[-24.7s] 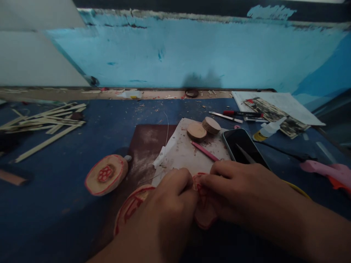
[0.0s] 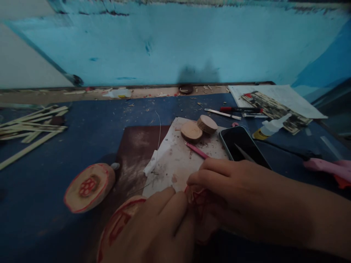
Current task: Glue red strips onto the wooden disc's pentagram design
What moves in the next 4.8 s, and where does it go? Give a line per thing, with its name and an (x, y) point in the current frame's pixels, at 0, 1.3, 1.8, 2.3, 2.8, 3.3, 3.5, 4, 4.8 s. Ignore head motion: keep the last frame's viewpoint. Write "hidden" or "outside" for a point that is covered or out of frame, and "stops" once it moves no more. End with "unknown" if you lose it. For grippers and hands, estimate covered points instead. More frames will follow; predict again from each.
small glue bottle with white nozzle: (269, 129) (269, 129) (269, 129) (264, 127) (277, 130) (254, 212) (247, 214) (241, 212) (236, 216)
wooden disc with red pentagram: (202, 210) hidden hidden (207, 206) (206, 211) (204, 213) stops

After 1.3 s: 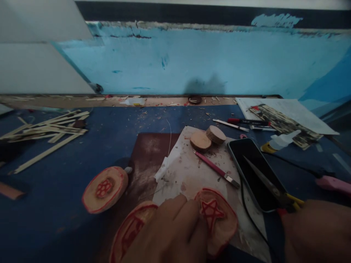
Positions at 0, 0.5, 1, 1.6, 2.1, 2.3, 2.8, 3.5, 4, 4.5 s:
small glue bottle with white nozzle: (279, 142) (279, 142) (272, 139) (286, 143) (264, 229) (257, 230) (250, 227) (245, 231) (241, 228) (228, 217)
wooden disc with red pentagram: hidden hidden (215, 217) (216, 222) (214, 224) (213, 226) (212, 228) (213, 227) (213, 229) (209, 230)

